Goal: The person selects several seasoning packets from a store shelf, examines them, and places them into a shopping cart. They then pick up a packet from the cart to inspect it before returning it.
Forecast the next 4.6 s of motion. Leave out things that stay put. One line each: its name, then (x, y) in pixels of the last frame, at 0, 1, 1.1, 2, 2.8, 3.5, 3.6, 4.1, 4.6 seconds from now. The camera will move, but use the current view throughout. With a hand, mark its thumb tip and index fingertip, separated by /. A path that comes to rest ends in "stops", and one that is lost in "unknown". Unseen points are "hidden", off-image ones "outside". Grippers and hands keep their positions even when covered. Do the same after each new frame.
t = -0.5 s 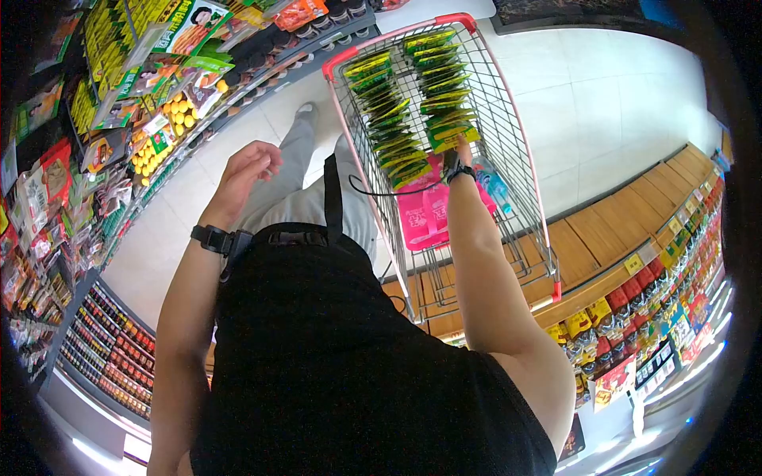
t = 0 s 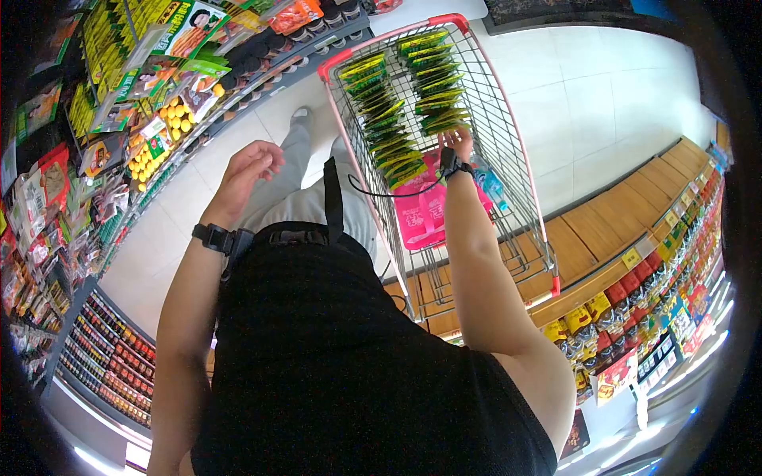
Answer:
left hand: (268, 157)/(281, 154) (293, 185)/(298, 183) (305, 241)/(318, 228) (247, 304)/(298, 318) (164, 280)/(138, 238) (189, 294)/(204, 275) (194, 292)/(213, 276) (192, 296)/(201, 256) (200, 294)/(222, 273)
right hand: (463, 126)/(456, 125) (482, 145)/(476, 136) (493, 132)/(488, 120) outside outside outside outside outside outside

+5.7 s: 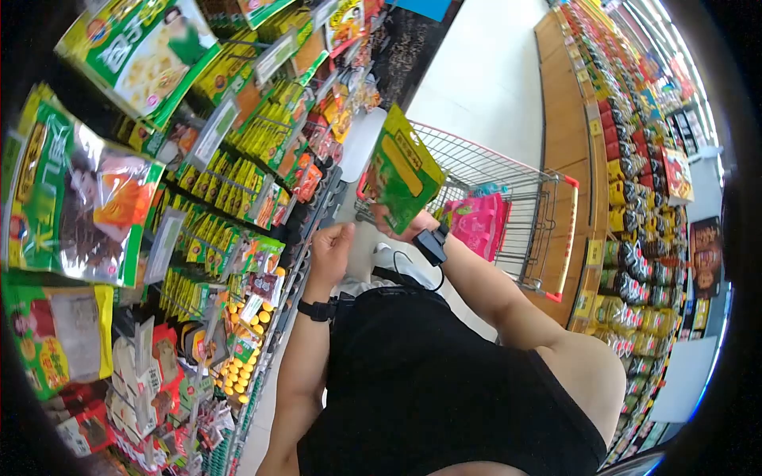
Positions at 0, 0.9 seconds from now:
green seasoning packet with brown powder window: (402, 170) (345, 218)
left hand: (354, 229)/(348, 244) (326, 232)/(321, 218)
right hand: (386, 191)/(370, 194) (405, 176)/(382, 192)

